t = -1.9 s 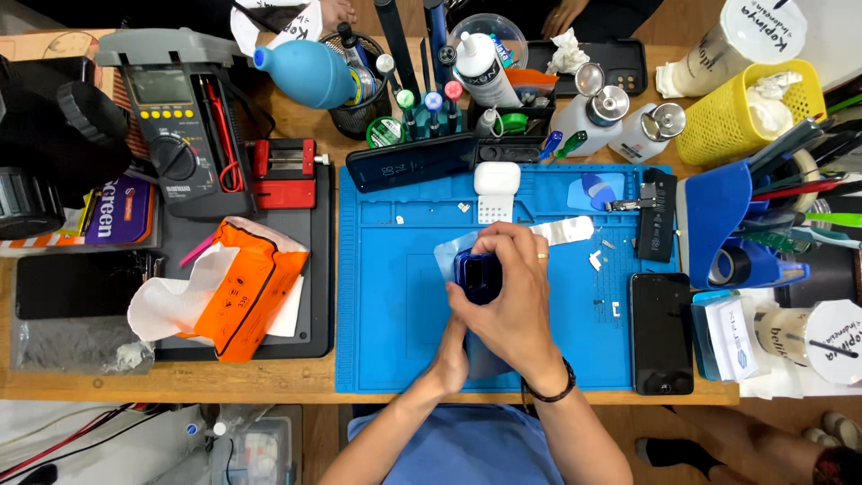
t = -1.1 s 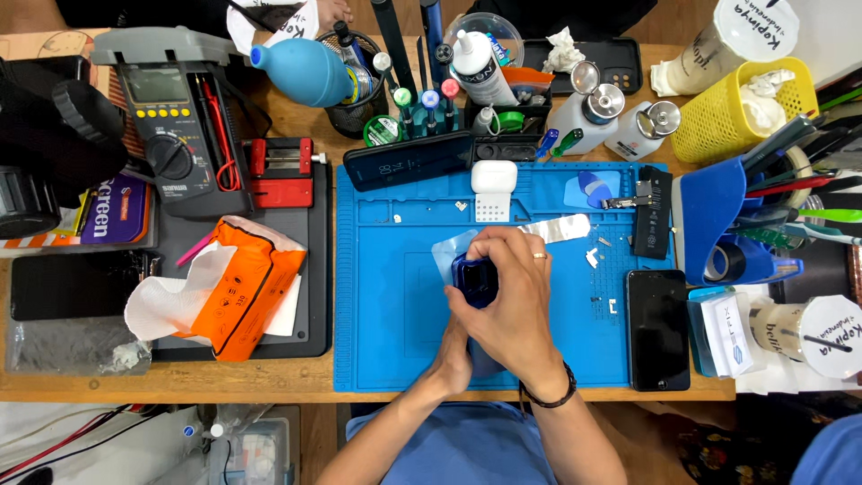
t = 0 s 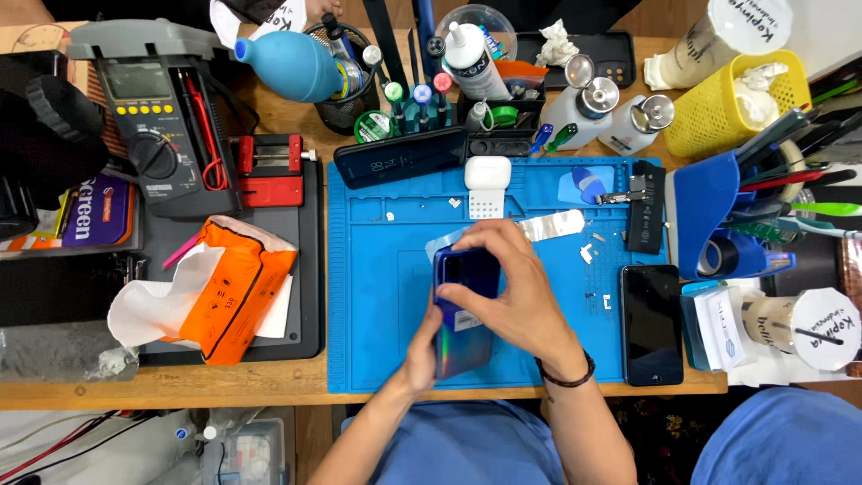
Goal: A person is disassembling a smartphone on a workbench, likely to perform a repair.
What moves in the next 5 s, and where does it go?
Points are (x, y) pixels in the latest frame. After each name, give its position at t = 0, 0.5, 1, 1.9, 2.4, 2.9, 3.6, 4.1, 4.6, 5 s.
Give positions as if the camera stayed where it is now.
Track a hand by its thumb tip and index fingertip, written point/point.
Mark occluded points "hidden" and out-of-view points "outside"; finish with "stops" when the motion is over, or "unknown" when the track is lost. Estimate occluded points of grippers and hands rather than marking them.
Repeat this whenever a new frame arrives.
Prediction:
blue iridescent smartphone: (465, 310) (449, 322) (433, 320) (431, 322) (436, 322) (444, 328) (451, 341) (452, 340) (449, 325) (446, 328)
translucent plastic pry sheet: (446, 247) (449, 244) (466, 249) (468, 259) (476, 268) (571, 251) (550, 261) (549, 261) (555, 266) (558, 275)
left hand: (438, 298)/(454, 276) (432, 301)/(469, 301) (409, 288)/(457, 285) (396, 291)/(456, 283) (407, 286)/(465, 284) (420, 288)/(471, 299) (471, 297)/(484, 337) (478, 303)/(483, 344) (472, 285)/(477, 333) (475, 293)/(477, 340)
right hand: (439, 289)/(454, 252) (447, 300)/(454, 245) (468, 289)/(478, 224) (462, 296)/(494, 232) (459, 297)/(477, 244) (524, 258)/(539, 256) (501, 280)/(504, 270) (500, 282)/(502, 275) (500, 274)/(506, 272) (506, 282)/(507, 279)

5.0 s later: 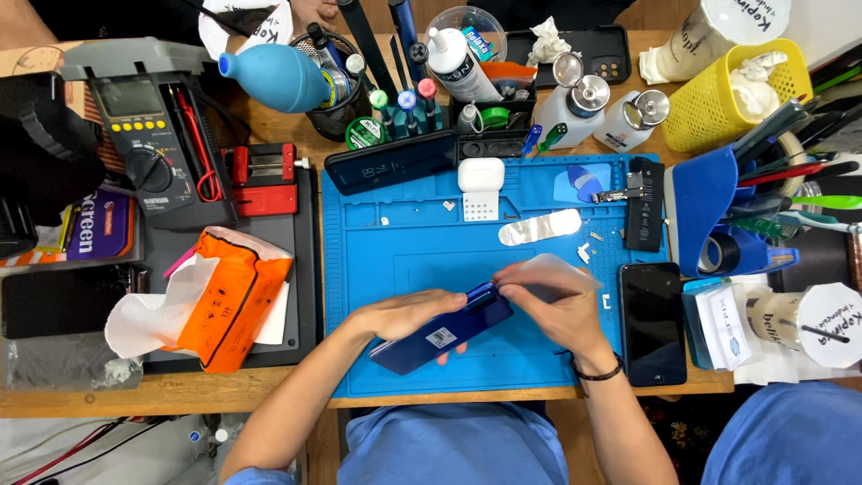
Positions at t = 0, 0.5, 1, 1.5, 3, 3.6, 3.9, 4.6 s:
blue iridescent smartphone: (443, 330) (447, 335) (442, 328) (442, 328) (450, 334) (457, 297) (456, 281) (482, 310)
translucent plastic pry sheet: (551, 276) (559, 297) (561, 291) (548, 301) (558, 293) (484, 266) stops
left hand: (470, 295)/(475, 341) (484, 302)/(484, 340) (467, 294)/(474, 336) (472, 293)/(482, 330) (482, 303)/(503, 328) (419, 261)/(488, 261) (411, 261)/(470, 242) (440, 255)/(489, 258)
right hand: (500, 284)/(502, 280) (511, 285)/(507, 289) (506, 291)/(506, 295) (501, 296)/(506, 297) (514, 287)/(507, 294) (513, 292)/(569, 219) (445, 300)/(482, 231) (477, 261)/(497, 263)

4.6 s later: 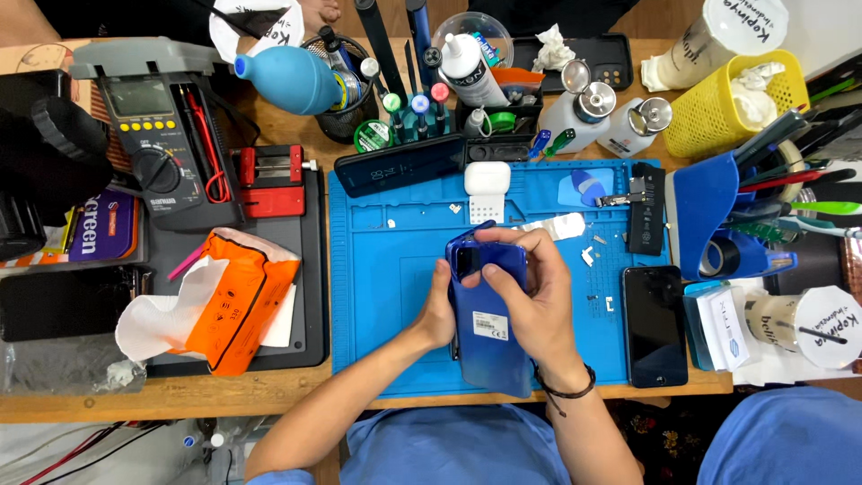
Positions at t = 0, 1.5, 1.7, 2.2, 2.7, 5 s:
blue iridescent smartphone: (489, 313) (451, 281) (437, 265) (427, 303) (441, 299) (434, 267)
left hand: (446, 258)/(494, 261) (399, 243)/(469, 235) (388, 248)/(443, 225) (458, 347)/(398, 276) (454, 342)/(399, 282) (467, 318)/(419, 258)
right hand: (486, 264)/(506, 266) (499, 307)/(525, 259) (507, 296)/(534, 244) (493, 303)/(525, 256) (496, 303)/(528, 251) unknown

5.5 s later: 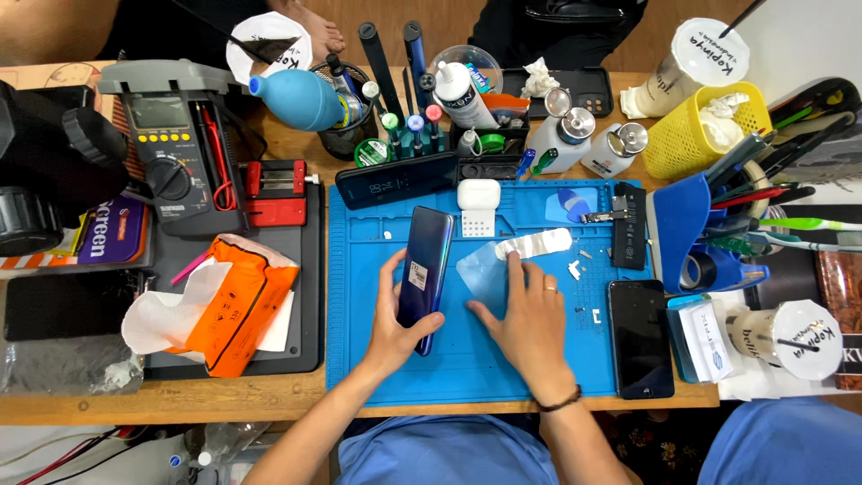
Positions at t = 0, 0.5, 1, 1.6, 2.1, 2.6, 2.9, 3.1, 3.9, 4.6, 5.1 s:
blue iridescent smartphone: (426, 276) (421, 274) (422, 273) (419, 269) (415, 269) (432, 262) (431, 262) (434, 264) (447, 267) stops
translucent plastic pry sheet: (486, 273) (485, 272) (484, 284) (501, 297) (590, 228) (517, 283) (509, 285) (514, 286) (508, 282) stops
left hand: (448, 317)/(408, 253) (438, 318)/(414, 269) (437, 305)/(420, 267) (444, 300)/(423, 272) (441, 291)/(401, 258) (467, 295)/(430, 268) (448, 280)/(429, 274) (455, 279)/(438, 291) (460, 284)/(452, 291) stops
right hand: (474, 303)/(516, 254) (477, 305)/(503, 258) (497, 325)/(491, 245) (477, 309)/(469, 289) (563, 233)/(576, 198) (472, 297)/(473, 275) (473, 307)/(469, 291) (476, 308)/(473, 296) (480, 318)/(477, 308) stops

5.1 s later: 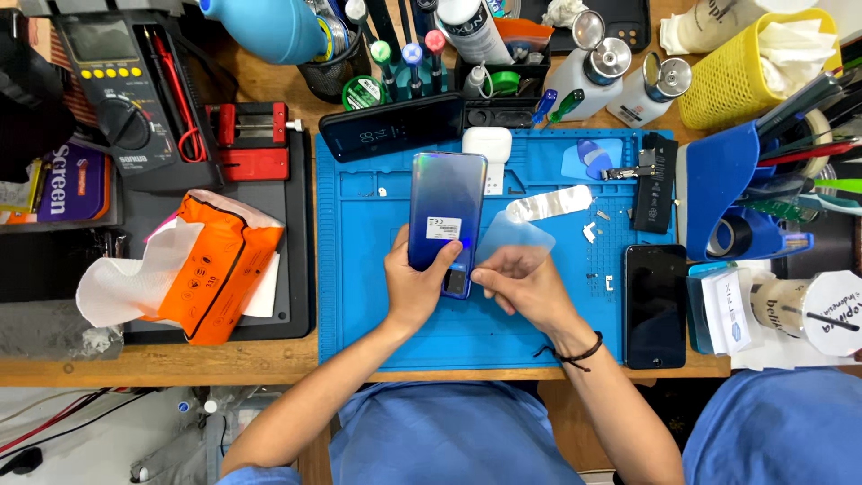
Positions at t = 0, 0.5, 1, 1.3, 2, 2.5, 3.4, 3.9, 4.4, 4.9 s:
blue iridescent smartphone: (446, 224) (462, 230) (458, 228) (451, 223) (442, 220) (450, 223) (453, 226) (450, 222) (460, 223) (472, 231)
translucent plastic pry sheet: (515, 242) (512, 247) (516, 250) (519, 250) (518, 243) (517, 243) (520, 263) stops
right hand: (477, 277)/(474, 274) (484, 287)/(480, 284) (481, 287)/(475, 285) (478, 283)/(474, 281) (477, 266)/(477, 268) (479, 272)/(475, 275) (478, 275)/(475, 281) (486, 273)/(481, 272) (475, 278)/(475, 278) (480, 289)/(481, 293)

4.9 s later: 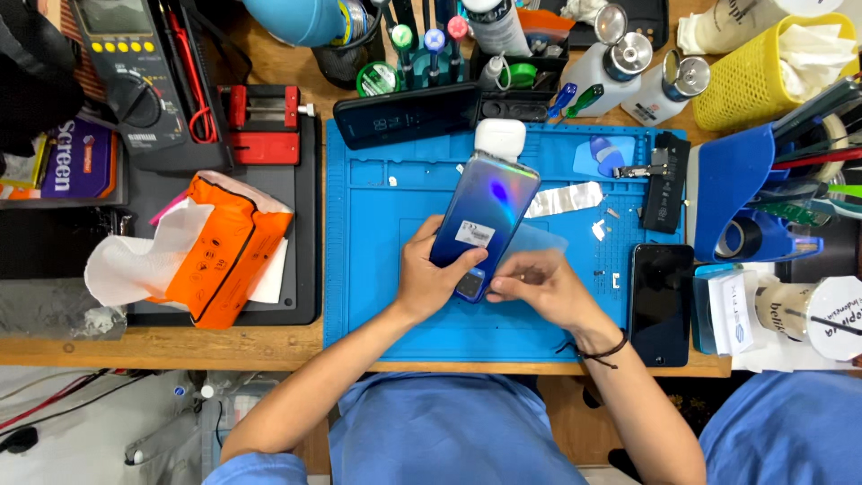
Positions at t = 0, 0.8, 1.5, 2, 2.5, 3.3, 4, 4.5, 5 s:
blue iridescent smartphone: (483, 225) (476, 220) (467, 211) (460, 212) (475, 217) (476, 219) (473, 211) (470, 214) (481, 220)
left hand: (484, 248)/(476, 238) (478, 242)/(470, 236) (477, 234)/(467, 229) (471, 226)/(463, 227) (479, 235)/(472, 233) (481, 237)/(474, 232) (481, 233)/(469, 227) (481, 234)/(469, 230) (483, 241)/(474, 240)
right hand: (488, 283)/(490, 287) (485, 275)/(484, 279) (496, 263)/(490, 264) (488, 262)/(488, 268) (490, 270)/(489, 275) (492, 274)/(490, 280) (492, 269)/(488, 274) (490, 267)/(487, 273) (487, 279)/(487, 287)

